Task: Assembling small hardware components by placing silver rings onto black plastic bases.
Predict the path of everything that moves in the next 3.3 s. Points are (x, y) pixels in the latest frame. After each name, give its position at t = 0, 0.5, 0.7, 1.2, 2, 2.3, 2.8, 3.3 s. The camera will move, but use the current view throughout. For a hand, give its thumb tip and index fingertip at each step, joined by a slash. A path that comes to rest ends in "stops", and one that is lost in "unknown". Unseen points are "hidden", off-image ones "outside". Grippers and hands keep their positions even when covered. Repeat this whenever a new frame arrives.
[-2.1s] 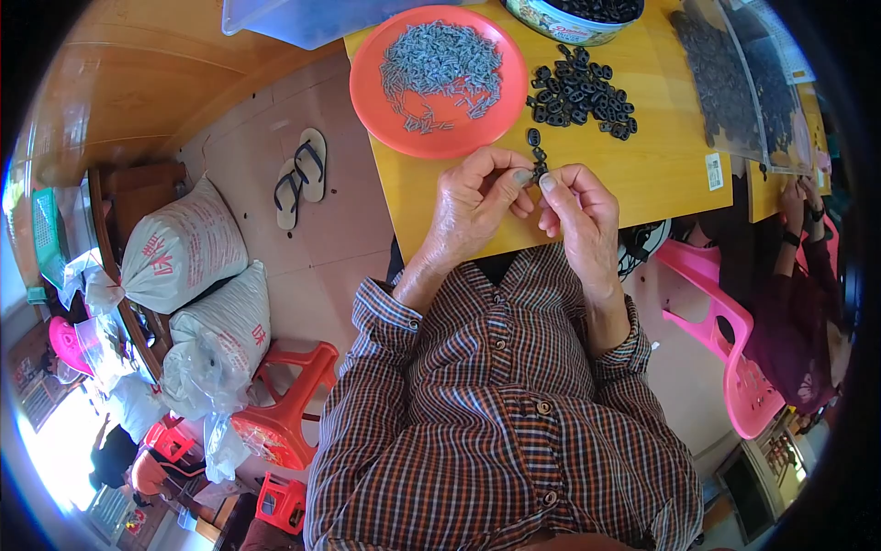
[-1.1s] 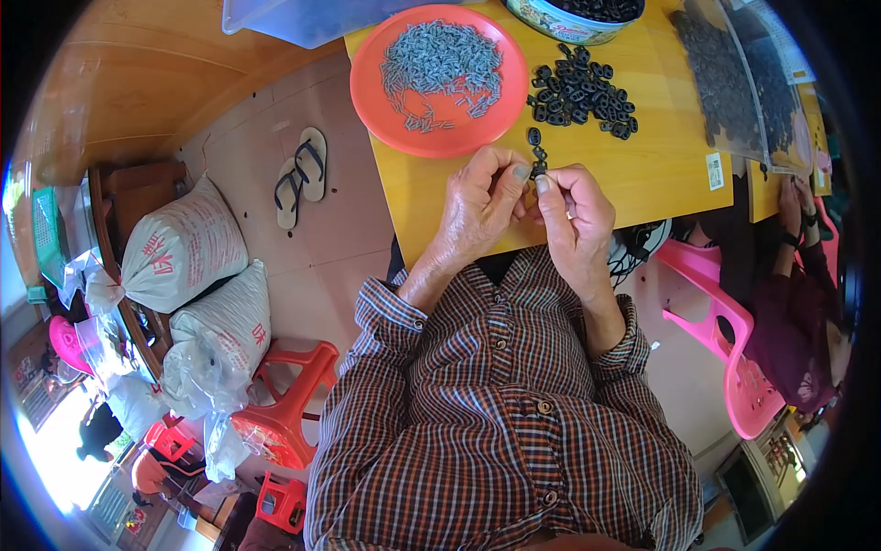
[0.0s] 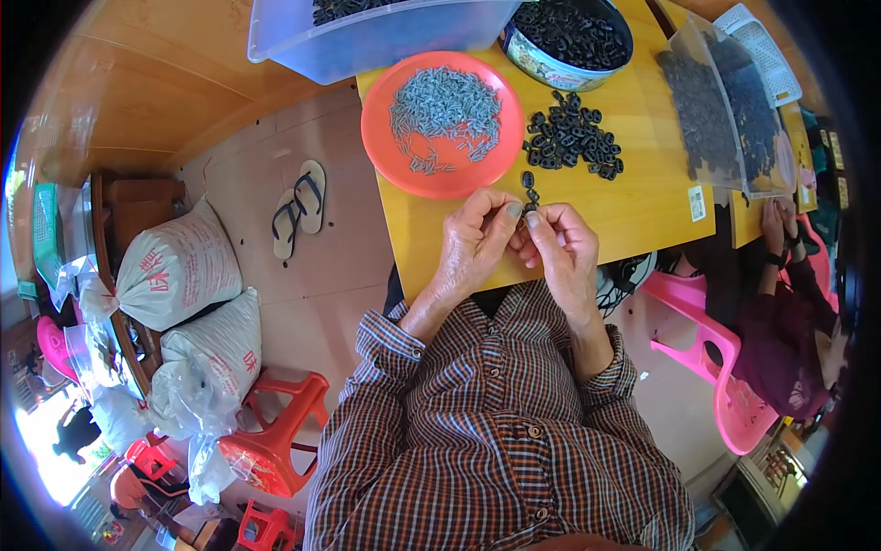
small black plastic ring piece: (529, 209) (532, 205) (533, 210) (532, 219) (546, 235) (548, 232) (561, 223) (566, 222)
left hand: (514, 207)/(518, 209) (518, 206)/(525, 204) (517, 209)/(524, 203) (517, 219)/(521, 220) (525, 235)/(533, 236) (520, 231)/(529, 227) (506, 209)/(513, 195) (522, 202)/(527, 176)
right hand: (533, 219)/(529, 224) (540, 215)/(536, 221) (538, 218)/(534, 223) (537, 225)/(535, 234) (551, 244)/(546, 249) (556, 238)/(548, 246) (566, 232)/(560, 237) (571, 230)/(565, 232)

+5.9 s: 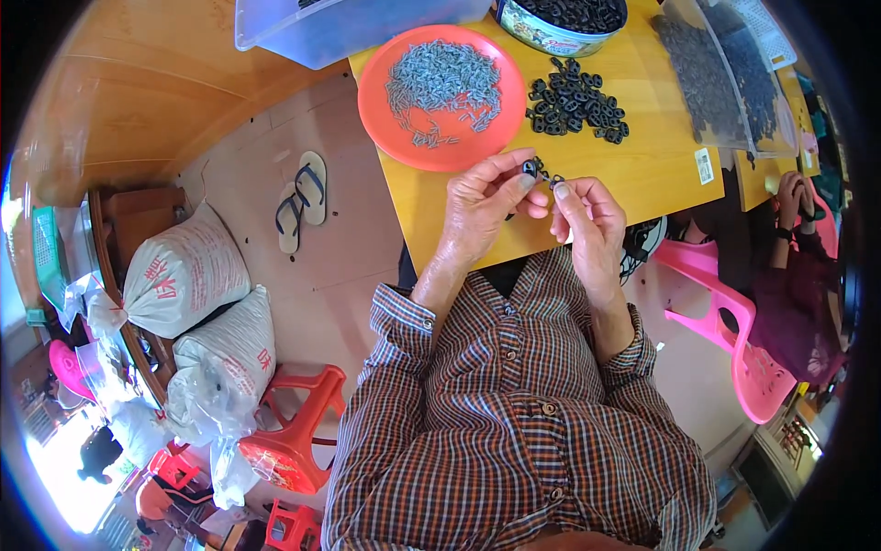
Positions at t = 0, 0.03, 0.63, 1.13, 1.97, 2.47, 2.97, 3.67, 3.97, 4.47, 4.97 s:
small black plastic ring piece: (556, 180) (556, 181) (554, 180) (552, 182) (549, 185) (547, 188) (545, 190) (541, 199) (540, 206) (537, 202) hidden
black oval plastic base: (530, 168) (530, 168) (534, 173) (538, 178) (540, 184) (538, 182) (537, 187) (534, 196) (534, 203) (533, 200) (520, 199)
left hand: (522, 178)/(527, 152) (524, 180)/(528, 152) (528, 188)/(534, 157) (531, 191)/(540, 161) (533, 196)/(543, 168) (530, 194)/(537, 166) (531, 199)/(538, 172) (526, 205)/(535, 186) (526, 211)/(537, 192) (527, 211)/(536, 194) (516, 213)/(521, 190)
right hand: (565, 189)/(559, 196) (564, 189)/(559, 197) (563, 189)/(558, 197) (560, 188)/(555, 199) (554, 191)/(553, 199) (555, 191)/(551, 197) (552, 198)/(552, 204) (549, 200)/(548, 208) (548, 205)/(548, 213) stops

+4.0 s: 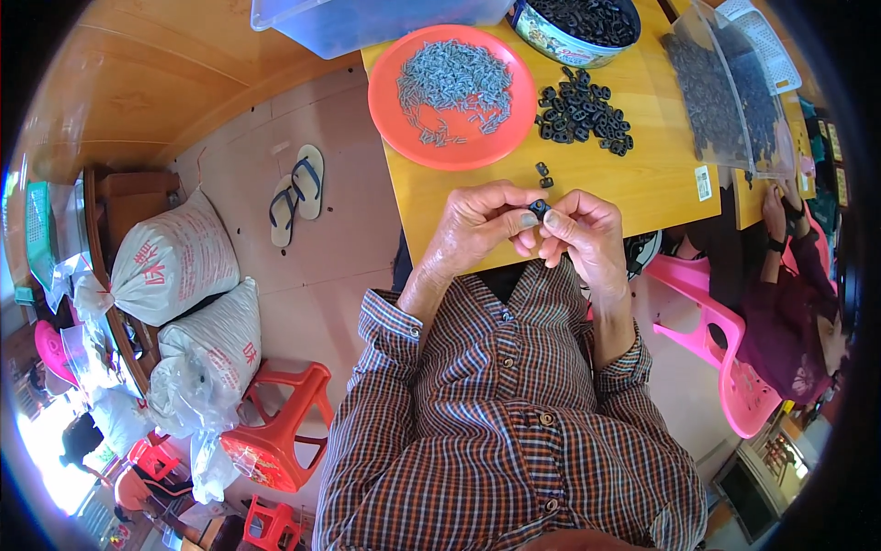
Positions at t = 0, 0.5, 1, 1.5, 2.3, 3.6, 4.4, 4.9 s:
black oval plastic base: (538, 208) (537, 204) (524, 203) (510, 213) stops
left hand: (530, 215)/(541, 197) (531, 216)/(540, 199) (519, 217)/(525, 194) (497, 219)/(496, 198) (499, 213)/(497, 193) (526, 195)/(533, 206) (481, 178)/(459, 143) (487, 176)/(467, 147)
right hand: (551, 211)/(551, 219) (549, 207)/(549, 219) (550, 210)/(544, 219) (560, 193)/(564, 184) (546, 193)/(554, 191) (558, 197)/(552, 185) (545, 188)/(545, 185) (542, 189)/(541, 188)

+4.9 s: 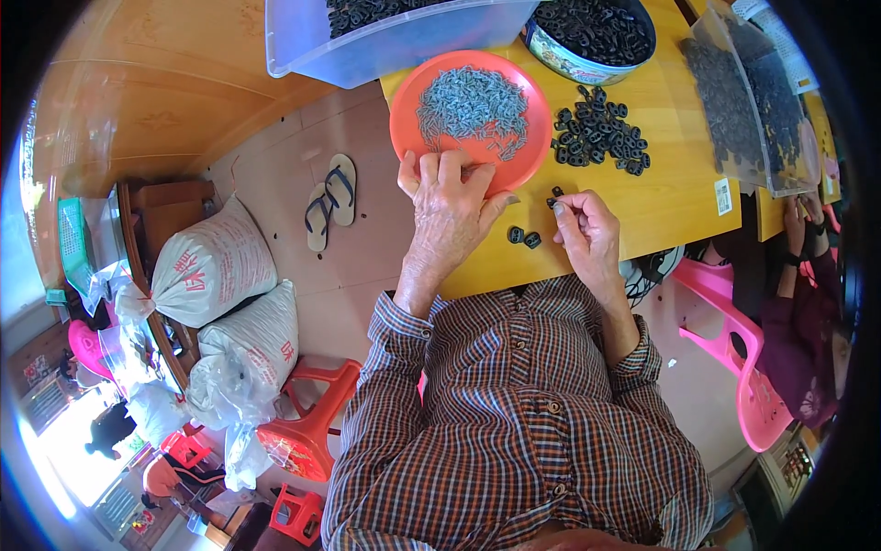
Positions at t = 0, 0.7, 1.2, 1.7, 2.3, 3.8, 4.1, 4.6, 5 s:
small black plastic ring piece: (552, 202) (552, 201) (550, 204) (551, 203) (556, 207) (557, 211) stops
left hand: (505, 201)/(486, 174) (508, 199)/(490, 169) (513, 199)/(489, 164) (510, 200)/(489, 168) (505, 194)/(502, 181) (541, 216)/(543, 208) (539, 219)/(541, 211) (542, 229)/(544, 224) (540, 221)/(543, 222)
right hand: (559, 211)/(558, 209) (564, 209)/(570, 202) (562, 210)/(565, 198) (560, 212)/(566, 207) (564, 213)/(573, 212) (566, 216)/(561, 218) (565, 221)/(563, 218) (564, 225)/(562, 225) (564, 224)/(561, 230)

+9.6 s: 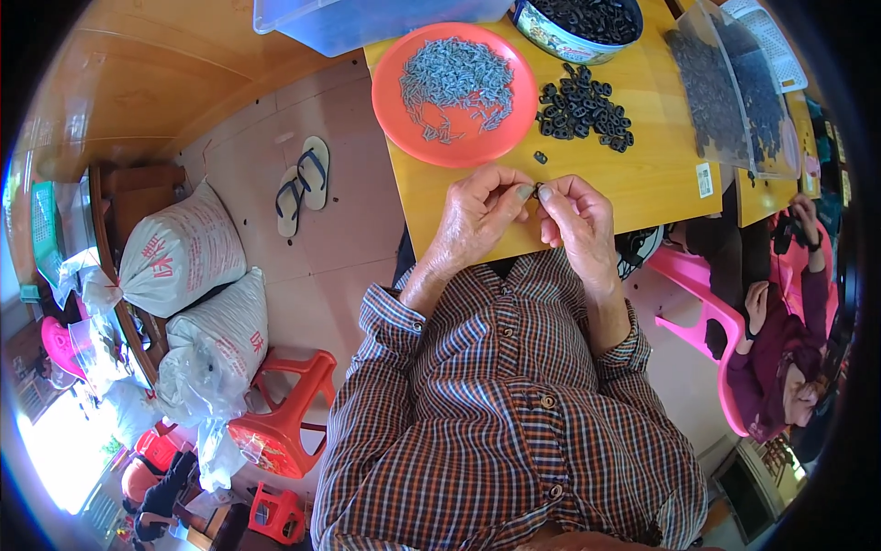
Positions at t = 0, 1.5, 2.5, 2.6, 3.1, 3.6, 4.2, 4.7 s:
small black plastic ring piece: (538, 189) (572, 181) (588, 180) (589, 181) (586, 182) (576, 183) (569, 183) (566, 185)
left hand: (520, 190)/(522, 187) (535, 174)/(535, 159) (541, 170)/(552, 154) (546, 164)/(552, 151) (549, 173)/(558, 151) (545, 182)/(553, 152) (545, 188)/(552, 158) (545, 192)/(553, 161)
right hand: (545, 188)/(544, 203) (583, 182)/(572, 196) (597, 184)/(588, 192) (598, 184)/(590, 192) (595, 185)/(586, 198) (586, 186)/(579, 200) (576, 188)/(571, 200) (573, 188)/(570, 200)

